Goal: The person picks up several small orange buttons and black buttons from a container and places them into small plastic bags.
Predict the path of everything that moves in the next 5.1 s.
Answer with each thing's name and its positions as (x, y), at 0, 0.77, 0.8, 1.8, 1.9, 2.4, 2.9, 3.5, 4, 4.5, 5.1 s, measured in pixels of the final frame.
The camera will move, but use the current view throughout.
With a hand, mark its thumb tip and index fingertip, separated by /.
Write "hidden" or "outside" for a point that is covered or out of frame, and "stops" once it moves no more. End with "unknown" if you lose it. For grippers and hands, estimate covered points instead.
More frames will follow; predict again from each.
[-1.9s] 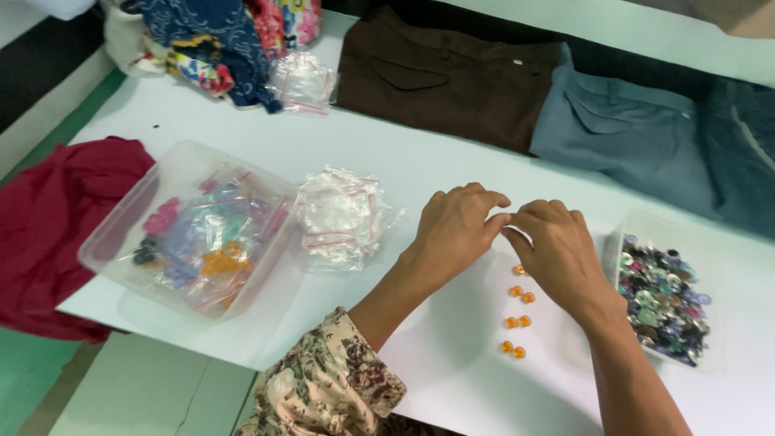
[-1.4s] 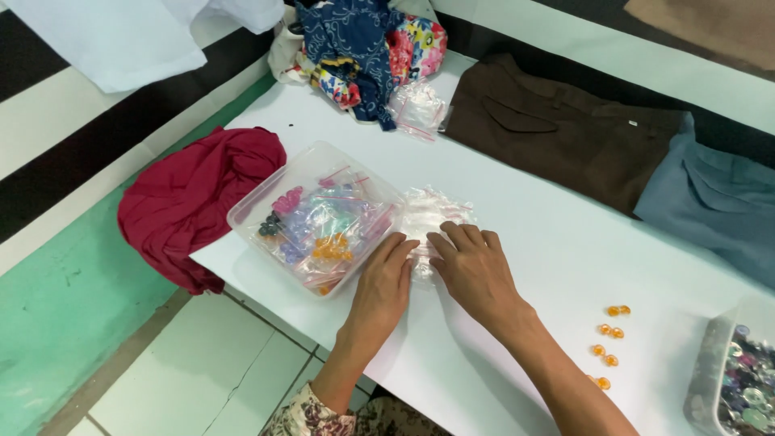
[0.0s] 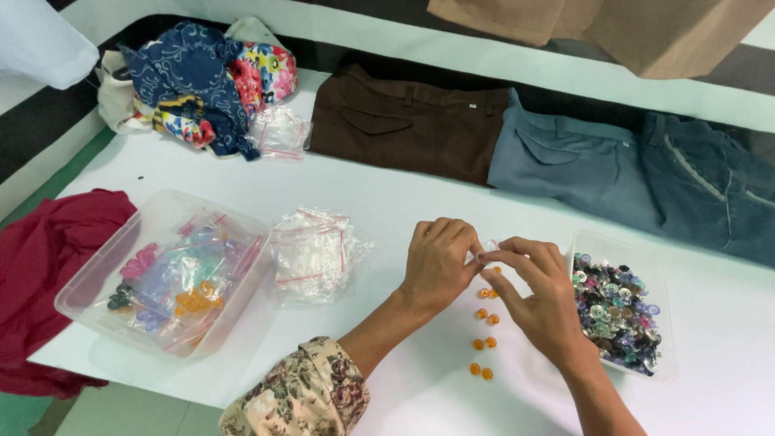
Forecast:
small clear zip bag: (482, 252) (472, 271) (472, 271) (458, 262) (458, 262) (461, 265) (455, 260) stops
orange button: hidden hidden hidden hidden hidden (486, 266) (521, 269) (558, 271) hidden hidden hidden
left hand: (486, 256)/(474, 257) (483, 294)/(493, 250) (483, 295)/(494, 251) (466, 286)/(473, 245) (467, 287)/(473, 246) (469, 293)/(477, 250) (465, 289)/(470, 246) (465, 283)/(470, 247) (473, 286)/(479, 251) (472, 284)/(479, 244) (470, 286)/(472, 242)
right hand: (485, 271)/(488, 255) (479, 289)/(482, 291) (479, 289)/(482, 291) (494, 279)/(485, 272) (496, 275)/(487, 267) (493, 270)/(482, 255) (530, 282)/(520, 261) (567, 257)/(560, 255) (586, 262)/(580, 277) (498, 249)/(492, 241) (494, 298)/(485, 284)

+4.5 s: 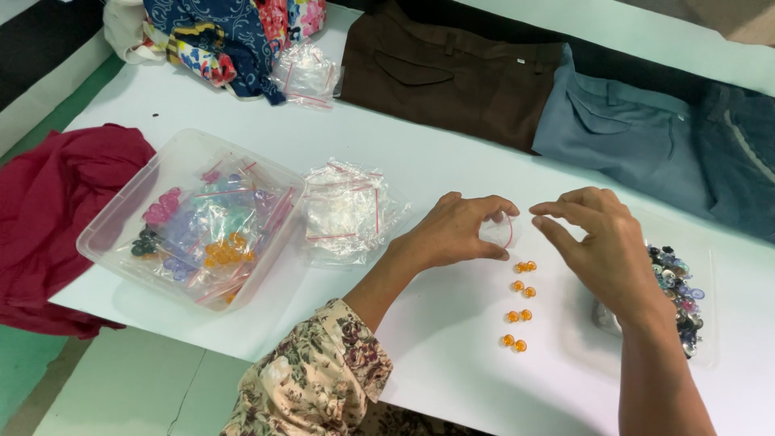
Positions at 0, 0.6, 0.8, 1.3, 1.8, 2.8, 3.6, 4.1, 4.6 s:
small clear zip bag: (495, 231) (494, 230) (493, 231) (496, 236) (495, 234) (497, 239) (494, 240) (509, 254) (510, 249)
pair of orange buttons: (523, 288) (523, 288) (523, 288) (523, 288) (523, 288) (502, 235) hidden hidden hidden
pair of orange buttons: (519, 316) (519, 316) (519, 316) (519, 316) (519, 316) (519, 316) (508, 309) (506, 252) hidden
left hand: (506, 259)/(515, 216) (503, 261)/(508, 213) (503, 259)/(508, 214) (505, 266)/(514, 221) (506, 262)/(514, 221) (506, 268)/(517, 228) (501, 268)/(513, 225) (517, 284)/(529, 242) (517, 278)/(531, 238)
right hand: (539, 223)/(532, 214) (524, 274)/(514, 258) (523, 273)/(514, 262) (529, 249)/(522, 235) (530, 287)/(515, 281) (534, 251)/(525, 233) (504, 318)/(497, 314) (543, 266)/(538, 247) (523, 350)/(506, 322)

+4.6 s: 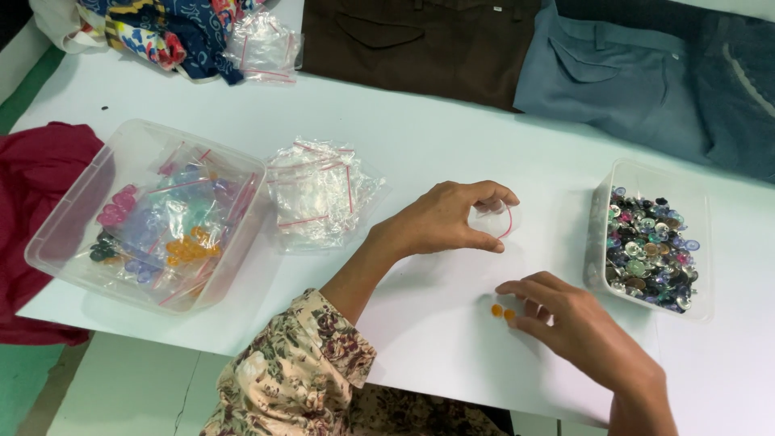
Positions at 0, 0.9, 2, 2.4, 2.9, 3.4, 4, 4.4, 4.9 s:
small clear zip bag: (492, 220) (495, 234) (499, 209) (509, 210) (516, 204) (522, 209) (518, 202) (516, 202) (507, 210)
left hand: (500, 251)/(513, 206) (504, 268)/(525, 220) (508, 235)/(504, 198) (496, 237)/(495, 225) (493, 238)/(505, 194) (504, 240)/(501, 227) (505, 221)/(498, 219) stops
right hand: (513, 323)/(495, 295) (541, 231)/(535, 214) (495, 230)/(504, 204) (504, 222)/(504, 227) (511, 217)/(510, 213) (502, 226)/(503, 221) (513, 216)/(511, 222) (501, 221)/(504, 223) (508, 220)/(507, 213)

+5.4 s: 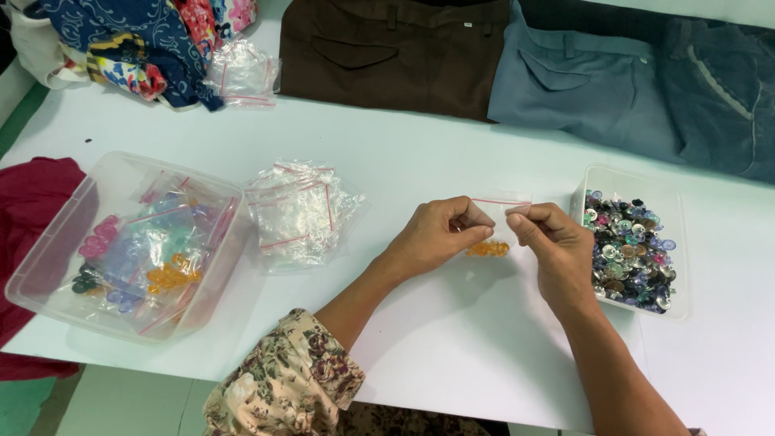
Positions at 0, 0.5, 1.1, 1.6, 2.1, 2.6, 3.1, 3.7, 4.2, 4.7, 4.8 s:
small clear zip bag: (498, 225) (497, 231) (498, 235) (466, 224) (193, 246) (158, 265) (191, 286) stops
left hand: (489, 235)/(487, 229) (493, 233)/(485, 231) (493, 225)/(487, 223) (443, 228)/(442, 232) (10, 319)/(43, 277) (58, 314)/(48, 294) (165, 297)/(160, 296) (473, 316)/(475, 296) (566, 281)/(568, 298) (566, 286)/(581, 290) (565, 301)/(580, 284)
right hand: (510, 217)/(511, 214) (517, 217)/(513, 211) (515, 218)/(511, 217) (481, 219)/(481, 220) (187, 226)/(185, 227) (90, 250)/(96, 242) (124, 253)/(111, 222) (546, 299)/(523, 281) (662, 293)/(618, 280) (680, 292)/(648, 258) (677, 312)/(637, 256)

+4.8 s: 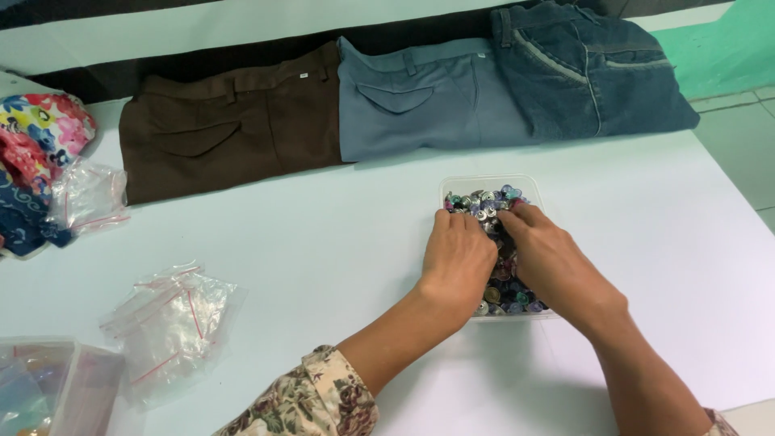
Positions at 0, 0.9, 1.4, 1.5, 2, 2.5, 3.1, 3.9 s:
clear tub of mixed buttons: (498, 252) (473, 237) (466, 240) (464, 247) (472, 271) (484, 275) (504, 333) (474, 357)
left hand: (458, 280)/(468, 259) (461, 290)/(452, 229) (466, 287)/(454, 239) (466, 293)/(453, 244) (480, 281)/(468, 228) (480, 277)/(475, 267) (486, 292)/(487, 267) (448, 330)/(455, 316)
right hand: (544, 258)/(498, 217) (501, 268)/(481, 223) (504, 263)/(483, 227) (504, 267)/(484, 230) (492, 264)/(486, 227) (515, 313)/(499, 257) (522, 288)/(504, 260) (490, 337)/(487, 326)

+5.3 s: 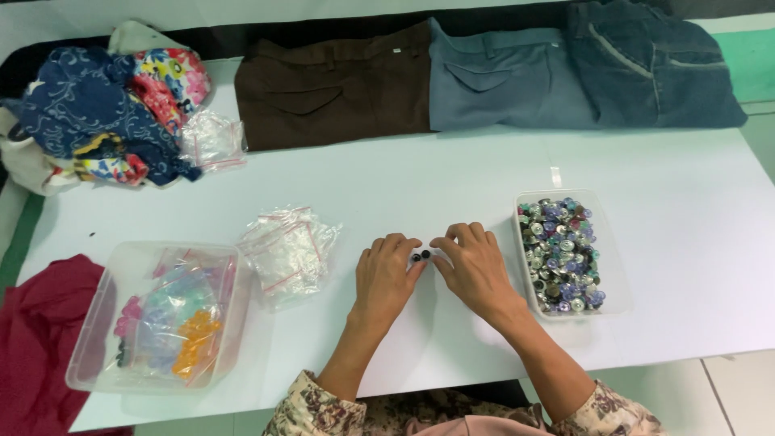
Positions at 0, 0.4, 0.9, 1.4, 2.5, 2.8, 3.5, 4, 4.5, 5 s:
black button: (417, 257) (390, 273) stops
black button: (426, 254) (400, 268) stops
black button: hidden hidden hidden hidden hidden hidden hidden hidden (494, 304) (394, 336)
black button: hidden hidden hidden hidden hidden hidden hidden hidden (531, 290) (407, 332)
left hand: (421, 263)/(417, 246) (515, 266)/(514, 258) (557, 258)/(559, 257) (542, 255)/(548, 246) (399, 303)/(390, 294) (403, 305)/(395, 292) (529, 302)/(533, 289) (527, 294)/(528, 287) (496, 311)/(486, 297) (395, 341)/(386, 332)
right hand: (438, 257)/(435, 248) (559, 259)/(555, 250) (579, 277)/(575, 264) (570, 274)/(569, 265) (412, 299)/(407, 287) (415, 299)/(408, 286) (559, 279)/(560, 273) (556, 283)/(556, 273) (528, 296)/(532, 283) (409, 339)/(405, 323)

